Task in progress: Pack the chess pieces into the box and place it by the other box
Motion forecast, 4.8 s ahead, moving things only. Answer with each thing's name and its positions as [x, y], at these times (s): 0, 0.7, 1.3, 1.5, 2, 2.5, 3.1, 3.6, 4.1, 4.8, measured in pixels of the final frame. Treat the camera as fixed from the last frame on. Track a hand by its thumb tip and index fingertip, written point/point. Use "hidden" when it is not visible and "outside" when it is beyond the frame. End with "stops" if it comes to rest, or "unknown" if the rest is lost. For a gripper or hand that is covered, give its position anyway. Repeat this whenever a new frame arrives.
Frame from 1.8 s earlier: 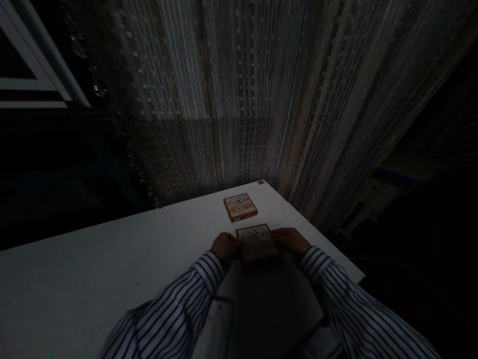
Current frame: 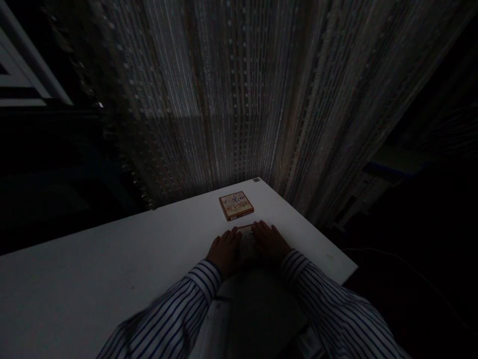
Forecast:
small tan chess box with printed lid: [248, 242] [253, 242] [253, 242] [253, 241] [252, 237] [252, 235] [251, 233] stops
left hand: [247, 259]/[241, 234] [246, 272]/[245, 244] [246, 267]/[244, 244] [247, 266]/[244, 244] [246, 261]/[244, 241] [245, 258]/[243, 239] [245, 255]/[243, 237] [246, 254]/[242, 236] [245, 257]/[241, 234] [244, 253]/[241, 234]
right hand: [256, 244]/[252, 229] [268, 264]/[267, 237] [267, 261]/[265, 240] [267, 260]/[265, 241] [265, 255]/[264, 237] [264, 252]/[262, 235] [264, 251]/[262, 233] [263, 249]/[262, 231] [266, 250]/[264, 229] [264, 246]/[263, 230]

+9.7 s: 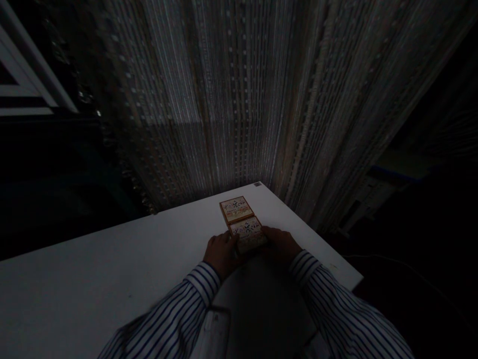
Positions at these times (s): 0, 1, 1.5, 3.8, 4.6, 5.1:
left hand: [245, 258]/[239, 235] [247, 253]/[245, 234] [245, 253]/[245, 235] [175, 322]/[171, 299] [211, 269]/[213, 255] [230, 259]/[233, 243]

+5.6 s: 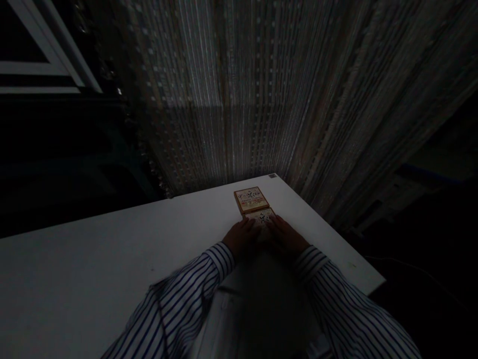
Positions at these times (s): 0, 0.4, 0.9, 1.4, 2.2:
right hand: [268, 242]/[266, 224] [272, 242]/[269, 224] [266, 233]/[263, 219] [272, 230]/[268, 216] [258, 210]/[255, 199]

